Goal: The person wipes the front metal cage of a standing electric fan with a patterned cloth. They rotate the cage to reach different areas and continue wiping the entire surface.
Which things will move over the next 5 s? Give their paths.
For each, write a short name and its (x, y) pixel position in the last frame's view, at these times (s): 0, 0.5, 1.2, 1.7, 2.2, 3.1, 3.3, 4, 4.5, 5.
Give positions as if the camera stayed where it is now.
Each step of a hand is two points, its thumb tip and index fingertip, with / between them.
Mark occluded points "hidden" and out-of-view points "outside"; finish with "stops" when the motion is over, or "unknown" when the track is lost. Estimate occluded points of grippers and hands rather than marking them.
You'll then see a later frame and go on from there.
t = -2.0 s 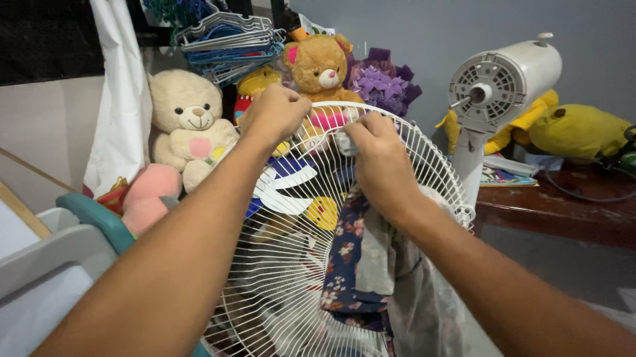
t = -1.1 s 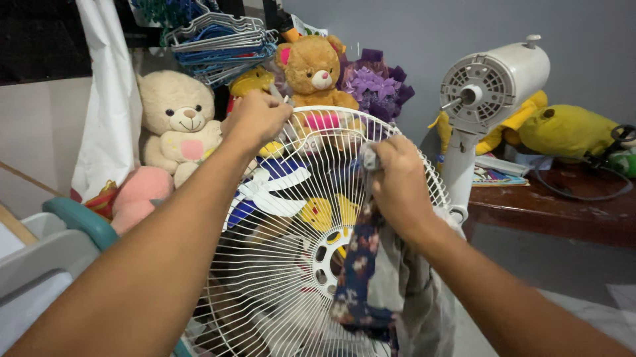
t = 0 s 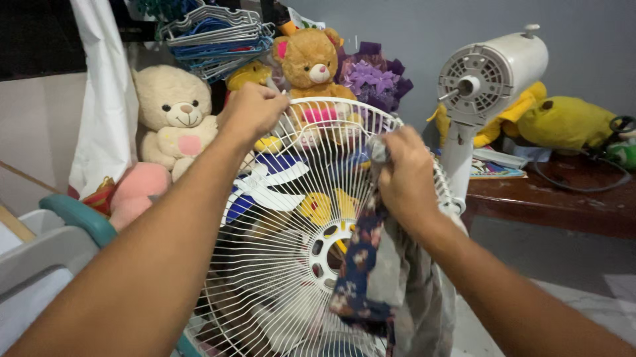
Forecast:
floral and gray cloth: (392, 263) (391, 254) (390, 259) (388, 253) (399, 253) (382, 263) (379, 261) (374, 272) (374, 263) (368, 272)
left hand: (287, 101)/(281, 103) (278, 104)/(273, 104) (268, 109)/(265, 112) (264, 106)/(260, 110) (283, 101)/(277, 104) (309, 99)/(309, 101) (308, 99)/(308, 101) (306, 100)/(305, 103) (303, 100)/(302, 104) (301, 100)/(300, 103)
right hand: (383, 156)/(377, 139) (385, 153)/(382, 139) (380, 155)/(377, 143) (379, 148)/(376, 140) (385, 148)/(385, 136) (336, 153)/(316, 139) (336, 152)/(318, 140) (331, 168)/(311, 155) (341, 153)/(326, 137) (332, 161)/(317, 147)

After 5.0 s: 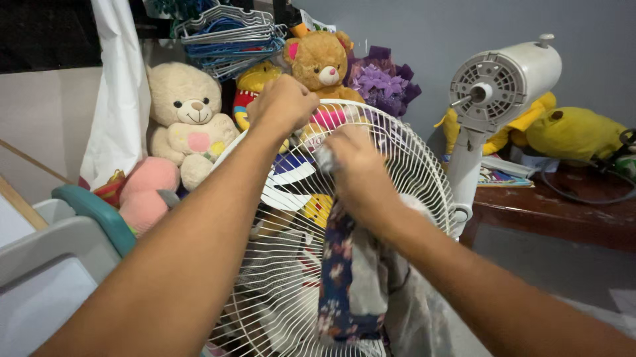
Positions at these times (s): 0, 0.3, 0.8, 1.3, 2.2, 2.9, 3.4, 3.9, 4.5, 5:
white wire fan cage: (330, 246) (332, 243) (333, 241) (337, 241) (336, 242) (332, 245) (332, 246) (329, 239) (315, 239) (316, 242)
floral and gray cloth: (373, 270) (379, 257) (413, 259) (417, 259) (425, 260) (386, 257) (383, 270) (421, 262) (403, 294) (392, 306)
left hand: (311, 100)/(309, 104) (313, 101)/(311, 106) (314, 101)/(311, 107) (316, 100)/(313, 107) (312, 101)/(309, 102) (321, 98)/(316, 98) (317, 98)/(315, 102) (302, 99)/(295, 103) (314, 131)/(296, 105) (316, 142)/(294, 110)
right hand: (341, 160)/(326, 147) (352, 146)/(345, 126) (429, 158)/(430, 142) (417, 156)/(416, 140) (419, 158)/(418, 149) (350, 144)/(332, 128) (338, 154)/(324, 141) (438, 156)/(439, 139) (366, 234)/(365, 215) (356, 241)/(349, 215)

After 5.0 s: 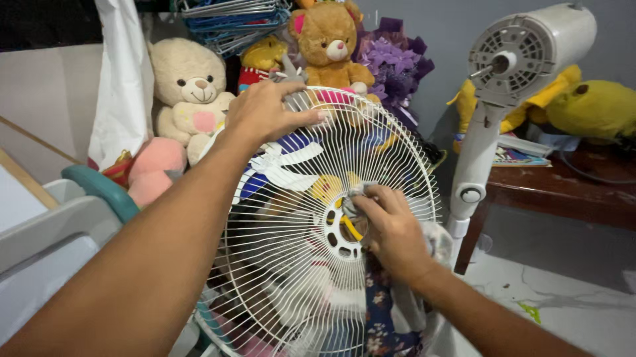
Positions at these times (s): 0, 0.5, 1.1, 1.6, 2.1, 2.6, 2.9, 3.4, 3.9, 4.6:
white wire fan cage: (322, 224) (321, 225) (318, 225) (320, 223) (322, 224) (318, 224) (318, 227) (324, 225) (333, 162) (369, 253)
floral and gray cloth: (399, 288) (395, 293) (371, 315) (365, 317) (395, 311) (372, 319) (394, 323) (412, 296) (442, 279) (396, 265)
left hand: (321, 120)/(298, 87) (324, 121)/(298, 90) (311, 120)/(288, 91) (312, 120)/(287, 90) (311, 125)/(286, 92) (305, 127)/(279, 97) (304, 130)/(276, 99) (301, 121)/(255, 92) (273, 45)/(270, 79) (320, 106)/(302, 132)
right hand: (363, 223)/(356, 196) (361, 237)/(354, 205) (367, 266)/(353, 246) (355, 265)/(332, 243) (393, 245)/(379, 222) (362, 271)/(342, 258) (389, 262)/(377, 258) (420, 204)/(421, 196) (503, 229)/(495, 217) (335, 190)/(328, 200)

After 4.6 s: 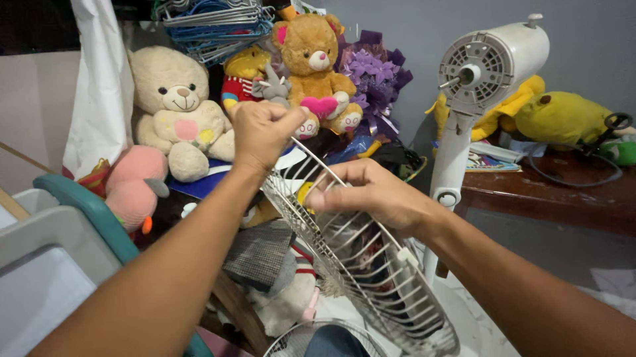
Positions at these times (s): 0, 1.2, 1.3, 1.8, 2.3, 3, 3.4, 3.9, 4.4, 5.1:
white wire fan cage: (353, 253) (297, 246) (299, 245) (310, 236) (315, 226) (311, 226) (311, 219) (301, 226) stops
floral and gray cloth: (378, 263) (342, 219) (342, 218) (342, 258) (341, 229) (332, 236) (350, 242) (355, 283) (357, 280) (377, 231)
left hand: (302, 112)/(286, 138) (256, 119)/(288, 104) (276, 120)/(307, 103) (288, 104)/(311, 93) (329, 55)/(328, 84) (314, 66)/(307, 78) (305, 70)/(300, 94) (296, 74)/(286, 96) (296, 76)/(284, 91) (306, 76)/(293, 83)
right hand: (318, 192)/(312, 203) (338, 97)/(334, 78) (323, 100)/(323, 79) (311, 171)/(301, 154) (324, 131)/(316, 100) (313, 153)/(301, 130) (356, 169)/(341, 134) (340, 238)/(314, 212) (351, 232)/(319, 204) (363, 174)/(363, 135)

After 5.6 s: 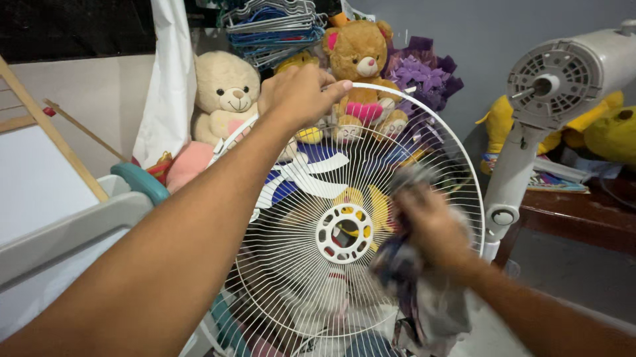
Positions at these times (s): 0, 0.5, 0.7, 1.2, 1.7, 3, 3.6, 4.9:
white wire fan cage: (341, 231) (345, 232) (340, 232) (361, 228) (330, 230) (360, 233) (347, 231) (330, 235)
floral and gray cloth: (419, 268) (424, 255) (413, 277) (457, 261) (433, 252) (452, 212) (438, 229) (420, 254)
left hand: (349, 86)/(334, 93) (352, 84)/(336, 94) (346, 83)/(332, 96) (360, 85)/(342, 100) (303, 101)/(291, 106) (381, 93)/(357, 97) (374, 89)/(343, 96) (358, 92)/(328, 98)
right hand: (413, 230)/(401, 193) (395, 230)/(386, 189) (399, 249)/(376, 220) (438, 227)/(445, 185) (429, 206)/(423, 183) (426, 153)/(419, 121) (415, 168)/(405, 139) (428, 224)/(425, 199)

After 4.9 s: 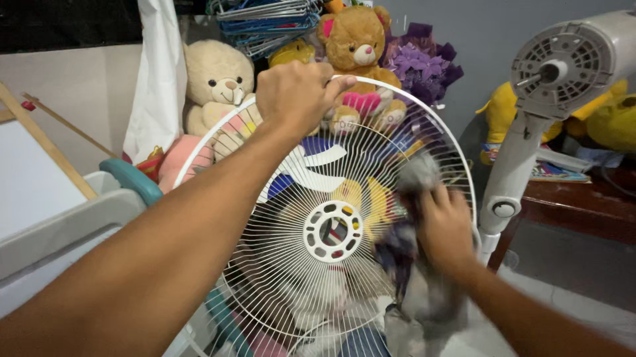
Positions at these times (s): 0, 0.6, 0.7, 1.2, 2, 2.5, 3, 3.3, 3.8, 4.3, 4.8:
white wire fan cage: (328, 229) (328, 227) (323, 229) (326, 230) (336, 227) (336, 228) (339, 225) (333, 225) (328, 224) (360, 229) (359, 235)
floral and gray cloth: (419, 248) (409, 247) (413, 268) (473, 253) (394, 239) (429, 252) (453, 253) (395, 270) (437, 263) (476, 207) (467, 229)
left hand: (358, 80)/(325, 86) (352, 82)/(323, 87) (346, 85)/(317, 88) (346, 84)/(317, 90) (363, 81)/(333, 84) (361, 79)/(331, 84) (350, 80)/(322, 83) (349, 80)/(320, 85) (331, 71)/(305, 79) (270, 114)/(251, 135) (354, 81)/(342, 67)
right hand: (428, 217)/(426, 192) (391, 197)/(386, 175) (409, 229)/(402, 209) (425, 176)/(421, 174) (355, 178)/(355, 142) (400, 179)/(398, 147) (449, 176)/(436, 158) (363, 231)/(353, 209) (428, 209)/(449, 161) (434, 160)/(435, 112) (399, 158)/(394, 109)

